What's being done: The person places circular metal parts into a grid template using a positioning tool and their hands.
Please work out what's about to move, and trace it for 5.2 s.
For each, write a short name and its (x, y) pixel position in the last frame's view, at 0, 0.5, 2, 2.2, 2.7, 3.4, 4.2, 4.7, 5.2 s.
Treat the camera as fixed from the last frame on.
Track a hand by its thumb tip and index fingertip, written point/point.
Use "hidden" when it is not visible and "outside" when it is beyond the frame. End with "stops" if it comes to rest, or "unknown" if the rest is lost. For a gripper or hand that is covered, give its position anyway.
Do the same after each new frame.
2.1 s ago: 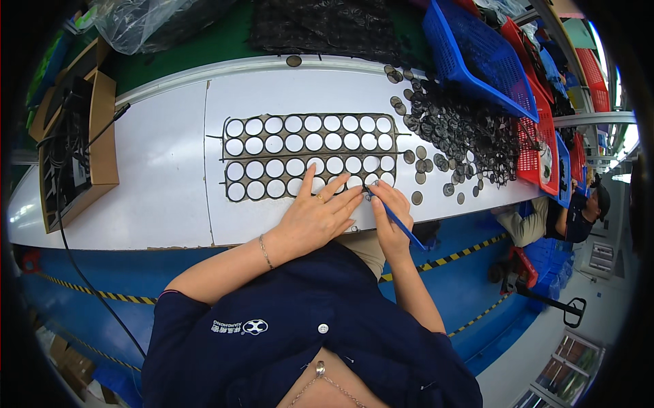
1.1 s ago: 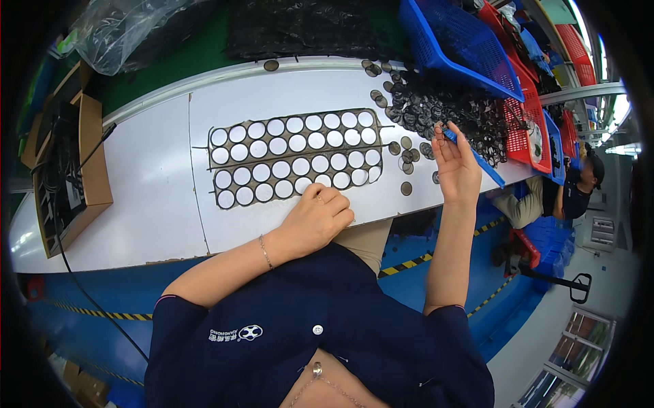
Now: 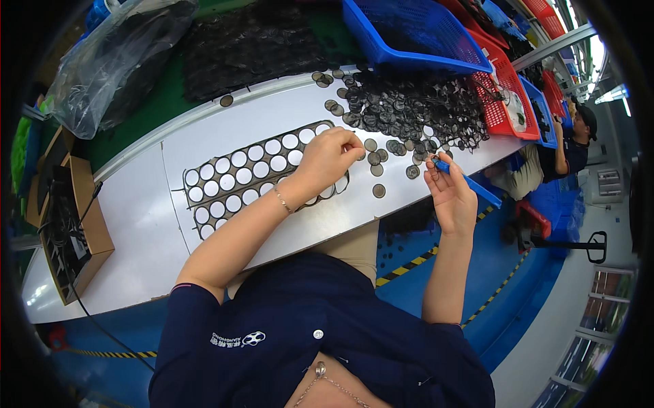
blue tweezers: (468, 182) hidden (347, 226) (346, 227) (369, 197) (345, 198) (331, 191) (346, 155) (338, 161)
left hand: (359, 151)/(355, 151) (420, 34)/(411, 34) (301, 238)/(301, 210) (302, 237)/(302, 211) (301, 232)/(300, 209) (303, 228)/(300, 203) (303, 212)/(297, 184) (302, 196)/(294, 167) unknown
right hand: (454, 164)/(439, 154) (459, 38)/(455, 35) (320, 215)/(316, 205) (319, 216)/(316, 207) (337, 182)/(333, 170) (329, 173)/(326, 158) (304, 178)/(300, 167) (314, 145)/(310, 137) (303, 156)/(299, 149)

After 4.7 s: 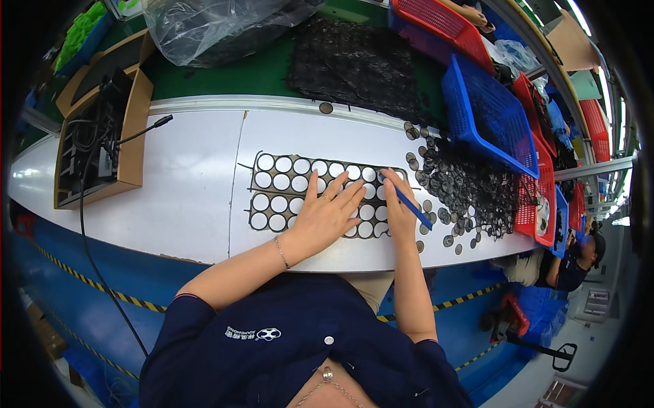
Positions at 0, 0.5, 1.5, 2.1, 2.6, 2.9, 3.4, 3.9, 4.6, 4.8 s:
blue tweezers: (408, 203) (399, 206) (387, 200) (402, 186) (384, 218) (379, 222) (398, 232) (381, 243) (382, 259) (382, 258)
right hand: (386, 183)/(384, 173) (372, 188)/(369, 180) (361, 186)/(358, 177) (391, 163)/(394, 150) (358, 200)/(355, 192) (354, 205)/(352, 193) (375, 210)/(372, 200) (354, 225)/(351, 215) (358, 240)/(355, 230) (356, 240)/(352, 231)

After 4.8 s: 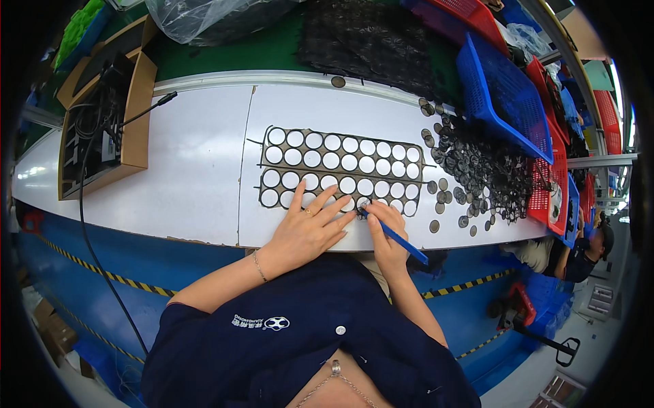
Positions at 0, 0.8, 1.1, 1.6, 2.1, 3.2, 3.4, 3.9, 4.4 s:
blue tweezers: (396, 238) (415, 225) (390, 236) (382, 235) (410, 210) (405, 190) (391, 193) (376, 199) (393, 173)
bunch of thin black rings: hidden hidden hidden hidden (395, 170) (386, 152) (352, 164) (353, 155) (354, 147)
left hand: (341, 234)/(351, 215) (341, 234)/(351, 214) (327, 232)/(339, 209) (324, 233)/(334, 212) (324, 232)/(333, 213) (331, 222)/(336, 199) (335, 213)/(339, 190) (335, 207)/(337, 180) (335, 199)/(336, 172)
right hand: (370, 218)/(366, 209) (407, 193)/(410, 180) (363, 216)/(359, 205) (350, 218)/(347, 209) (390, 187)/(391, 173) (389, 166)/(390, 153) (359, 175)/(356, 167) (348, 180)/(347, 168) (364, 155)/(361, 146)

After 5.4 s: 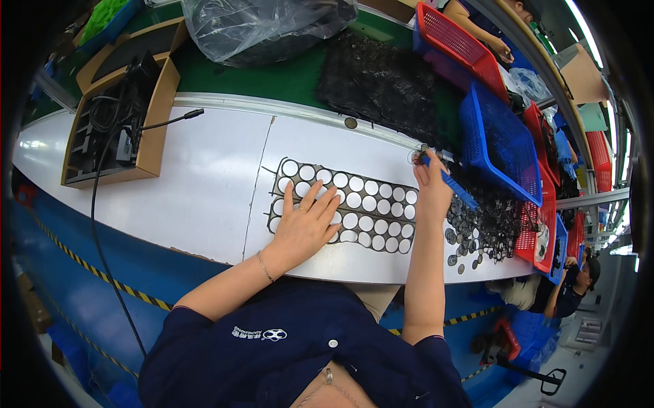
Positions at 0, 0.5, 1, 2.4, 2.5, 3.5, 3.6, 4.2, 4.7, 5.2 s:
blue tweezers: (451, 183) (498, 165) (527, 153) (357, 268) (355, 268) (363, 250) (363, 250) (360, 246) (367, 228) (369, 227)
left hand: (336, 226)/(336, 199) (326, 228)/(327, 202) (326, 224)/(326, 201) (304, 254)/(315, 241) (304, 254)/(314, 242) (310, 246)/(318, 226) (311, 245)/(319, 227) (311, 244)/(317, 228) (319, 237)/(319, 220) (317, 231)/(317, 223)
right hand: (435, 158)/(425, 150) (499, 139)/(496, 143) (514, 139)/(511, 141) (331, 251)/(330, 243) (330, 251)/(329, 243) (333, 233)/(331, 223) (332, 233)/(330, 223) (347, 214)/(347, 200) (340, 212)/(335, 203) (340, 212)/(336, 202)

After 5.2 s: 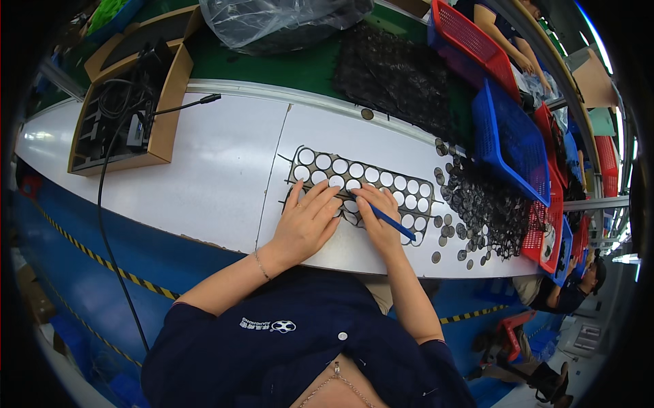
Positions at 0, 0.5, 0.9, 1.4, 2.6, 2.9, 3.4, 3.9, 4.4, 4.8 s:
blue tweezers: (386, 218) (368, 229) (350, 237) (438, 196) (386, 202) (362, 218) (380, 195) (377, 193) (413, 180) (375, 210)
left hand: (335, 220)/(335, 211) (318, 228)/(316, 223) (327, 207)/(334, 184) (331, 210)/(341, 183) unknown
right hand: (358, 201)/(354, 192) (349, 206)/(349, 193) (340, 210)/(344, 194) (422, 173)/(418, 166) (359, 185)/(356, 175) (356, 184)/(354, 170) (350, 177)/(346, 169) (346, 176)/(343, 170) (388, 159)/(387, 150) (345, 194)/(340, 186)

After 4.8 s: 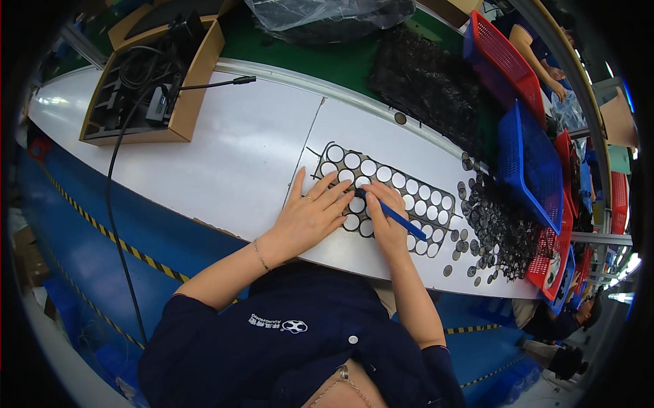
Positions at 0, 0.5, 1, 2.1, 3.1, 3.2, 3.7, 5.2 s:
blue tweezers: (396, 217) (381, 226) (391, 239) (387, 259) (381, 255) (381, 256) (418, 241) (399, 235)
right hand: (369, 198)/(365, 189) (373, 194)/(377, 180) (362, 218)/(358, 209) (361, 235)/(356, 225) (351, 235)/(350, 224) (350, 236)/(351, 224) (397, 212)/(399, 199) (389, 200)/(392, 186)

